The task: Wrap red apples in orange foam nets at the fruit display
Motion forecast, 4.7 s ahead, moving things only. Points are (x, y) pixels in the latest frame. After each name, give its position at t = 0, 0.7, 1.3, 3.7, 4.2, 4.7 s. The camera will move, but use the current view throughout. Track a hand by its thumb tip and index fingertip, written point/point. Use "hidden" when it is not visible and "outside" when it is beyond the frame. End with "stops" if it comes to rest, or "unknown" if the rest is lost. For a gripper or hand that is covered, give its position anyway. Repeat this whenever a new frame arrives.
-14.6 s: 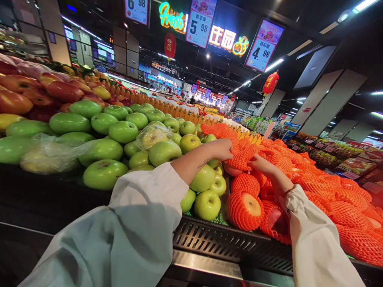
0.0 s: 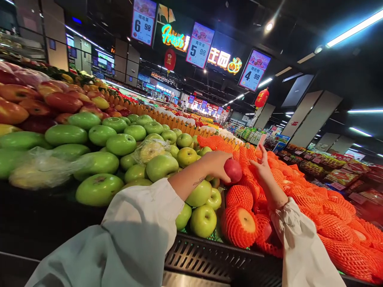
red apple: (233, 171) (234, 179) (232, 178) (239, 171) (237, 158) (240, 167)
orange foam net: (247, 156) (242, 160) (247, 161) hidden (247, 165) (234, 179)
left hand: (231, 182)/(230, 164) (230, 194)/(231, 175) (231, 191)/(225, 174) (237, 184)/(241, 164) (241, 171)/(231, 154) (240, 181)/(235, 161)
right hand: (248, 160)/(250, 150) (244, 158)/(248, 159) (259, 152)/(262, 155) unknown

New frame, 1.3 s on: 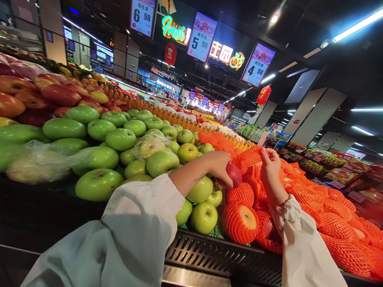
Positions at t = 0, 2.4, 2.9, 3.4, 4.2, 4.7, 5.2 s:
red apple: (233, 175) (241, 168) (239, 155) (242, 164) (232, 160) (235, 165) (238, 166)
orange foam net: (248, 158) hidden (249, 163) (236, 176) (237, 167) (232, 173) (232, 173)
left hand: (232, 188)/(226, 170) (238, 181)/(243, 161) (243, 168)/(233, 150) (242, 178)/(237, 158) (233, 172)/(227, 155) (235, 180)/(230, 159) (241, 162)/(231, 165)

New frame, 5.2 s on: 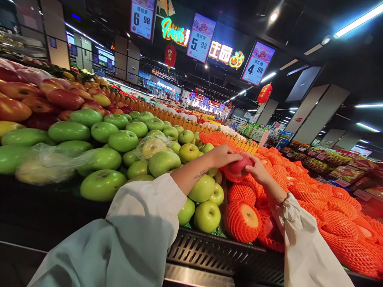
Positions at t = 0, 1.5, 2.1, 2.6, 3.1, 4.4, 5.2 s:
red apple: (239, 165) (246, 158) (245, 162) (241, 160) (238, 165) (242, 161) (254, 153)
orange foam net: (234, 174) (234, 174) (234, 174) (234, 174) (245, 164) (253, 156) (255, 152)
left hand: (242, 161)/(232, 164) (239, 152)/(230, 153) (240, 150)/(230, 152) (240, 174)/(241, 150) (236, 174)/(236, 151) (247, 146)/(241, 153) (245, 149)/(233, 158)
right hand: (242, 167)/(237, 155) (235, 168)/(246, 150) (234, 173)/(244, 151) (233, 175)/(246, 150) (245, 153)/(243, 154) (241, 169)/(246, 146) (244, 158)/(262, 146)

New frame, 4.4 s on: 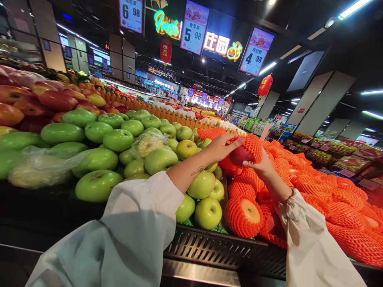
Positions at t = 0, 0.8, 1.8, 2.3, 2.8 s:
red apple: (242, 155) (253, 147) (238, 129) (273, 138) (290, 156)
orange foam net: (252, 149) (255, 144) (237, 129) (271, 138) (292, 155)
left hand: (245, 139)/(240, 147) (244, 142)/(232, 152) (241, 148)/(235, 113) (235, 157)/(241, 126) (229, 152)/(230, 132)
right hand: (240, 163)/(245, 140) (244, 152)/(262, 139) (248, 150)/(251, 133) (261, 141)/(276, 133) (283, 149)/(299, 162)

